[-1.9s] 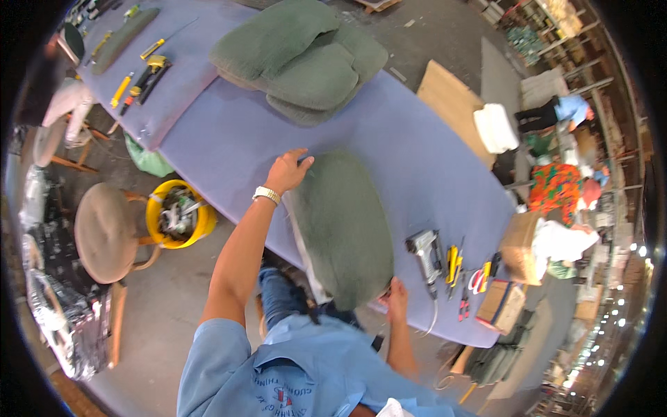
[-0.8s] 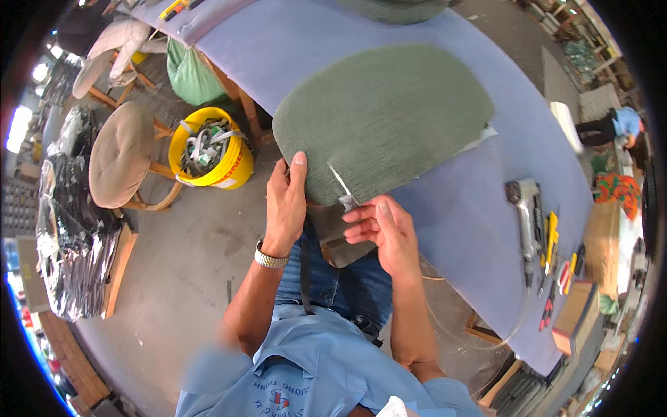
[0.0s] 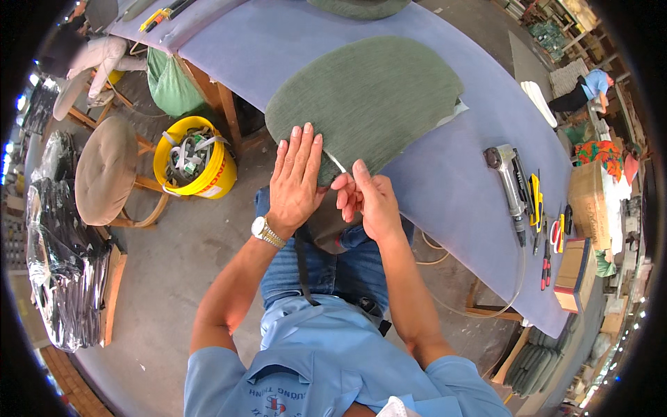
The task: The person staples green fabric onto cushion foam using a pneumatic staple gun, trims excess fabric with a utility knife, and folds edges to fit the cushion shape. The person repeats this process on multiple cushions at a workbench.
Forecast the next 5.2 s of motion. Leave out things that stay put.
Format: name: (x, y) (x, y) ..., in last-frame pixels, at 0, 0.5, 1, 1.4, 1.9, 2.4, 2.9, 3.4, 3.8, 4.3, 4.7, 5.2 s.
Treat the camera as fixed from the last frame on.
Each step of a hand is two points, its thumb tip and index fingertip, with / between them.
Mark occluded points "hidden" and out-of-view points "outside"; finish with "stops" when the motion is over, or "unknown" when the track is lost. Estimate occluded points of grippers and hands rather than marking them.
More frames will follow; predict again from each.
green fabric-covered cushion: (363, 102) (373, 82) (367, 60) (367, 55) (361, 60) (361, 71) (368, 70) (366, 80) (354, 75) (351, 71) (350, 69) (351, 65)
silver pneumatic staple gun: (509, 182) (509, 182) (509, 182) (509, 182) (509, 182) (509, 182) (509, 182) (508, 174) (507, 162) (353, 143) (354, 141) (344, 140)
left hand: (323, 180)/(318, 134) (315, 144)/(299, 93) (291, 124)/(280, 77) (286, 119)/(290, 79) (286, 128)/(287, 90) (295, 114)/(260, 82) (283, 96)/(260, 65) (285, 97)/(266, 65) (298, 98)/(273, 66) (299, 112)/(279, 68) (293, 115)/(277, 67) (282, 124)/(272, 64)
right hand: (360, 160)/(340, 193) (342, 110)/(326, 151) (306, 79)/(297, 124) (308, 79)/(296, 123) (307, 94)/(296, 133) (294, 109)/(280, 132) (285, 107)/(278, 123) (502, 190)/(515, 174) (496, 162)/(495, 161) (327, 171)/(331, 155) (328, 175)/(327, 158) (317, 169)/(312, 152)

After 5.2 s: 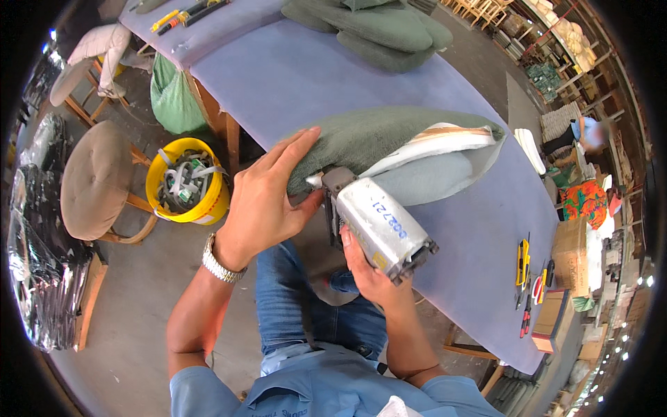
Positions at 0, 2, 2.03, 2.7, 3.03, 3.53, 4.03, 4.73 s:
green fabric-covered cushion: (396, 149) (411, 147) (411, 147) (405, 150) (399, 151) (394, 175) (381, 184) (378, 187)
silver pneumatic staple gun: (375, 224) (364, 234) (362, 233) (367, 236) (365, 238) (490, 274) (494, 242) (502, 252)
left hand: (312, 196)/(314, 131) (293, 189)/(324, 146) (293, 188)/(324, 146) (293, 199)/(308, 137) (297, 203)/(309, 148) (314, 225)/(326, 169) (313, 249)/(323, 198) (319, 263)/(318, 214)
right hand: (343, 247)/(342, 232) (327, 261)/(345, 223) (327, 260)/(345, 221) (331, 265)/(349, 220) (335, 262)/(343, 235) (475, 283)/(495, 259) (490, 246)/(502, 228) (467, 152)/(464, 156)

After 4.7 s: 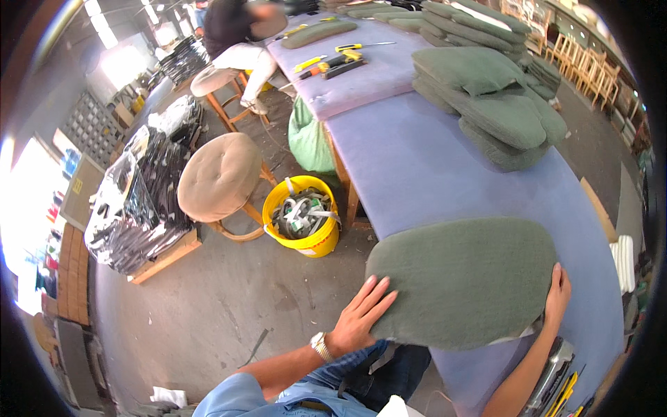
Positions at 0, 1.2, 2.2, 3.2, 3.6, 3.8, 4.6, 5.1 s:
green fabric-covered cushion: (462, 284) (503, 358) (497, 359) (540, 361) (535, 359) (544, 357) (560, 348) (557, 361)
left hand: (381, 332)/(396, 292) (379, 320)/(365, 294) (367, 316)/(346, 317) (422, 350)/(406, 335) (571, 307)/(562, 307) (574, 316)/(567, 312) (572, 350)/(573, 309) (569, 352)/(576, 312)
right hand: (557, 266)/(555, 269) (595, 319)/(586, 312) (599, 343)/(595, 332) (582, 342)/(559, 366) (580, 341)/(561, 358) (576, 343)/(558, 355) (571, 344)/(553, 355) (520, 380)/(554, 355)

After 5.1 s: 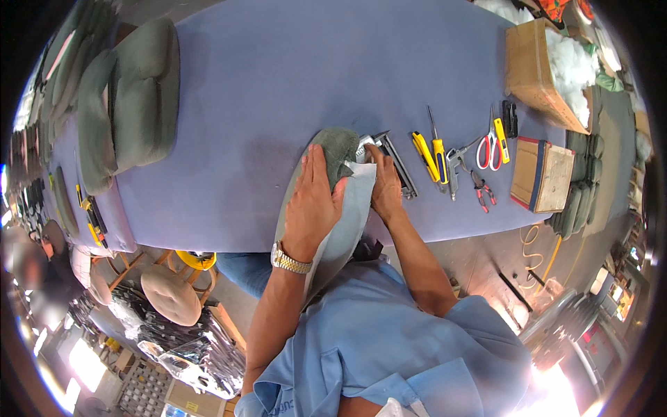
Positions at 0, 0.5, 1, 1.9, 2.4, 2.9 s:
silver pneumatic staple gun: (384, 162) (420, 184) (394, 195) (392, 206) (382, 189) (386, 202)
left hand: (343, 182)/(314, 147) (344, 181)/(316, 147) (344, 188)/(318, 149) (341, 196)/(321, 148) (323, 172)/(317, 144) (345, 198)/(319, 158)
right hand: (368, 182)/(371, 144) (406, 205)/(405, 154) (387, 216)/(374, 168) (381, 221)/(369, 176) (375, 206)/(368, 171) (379, 218)/(374, 179)

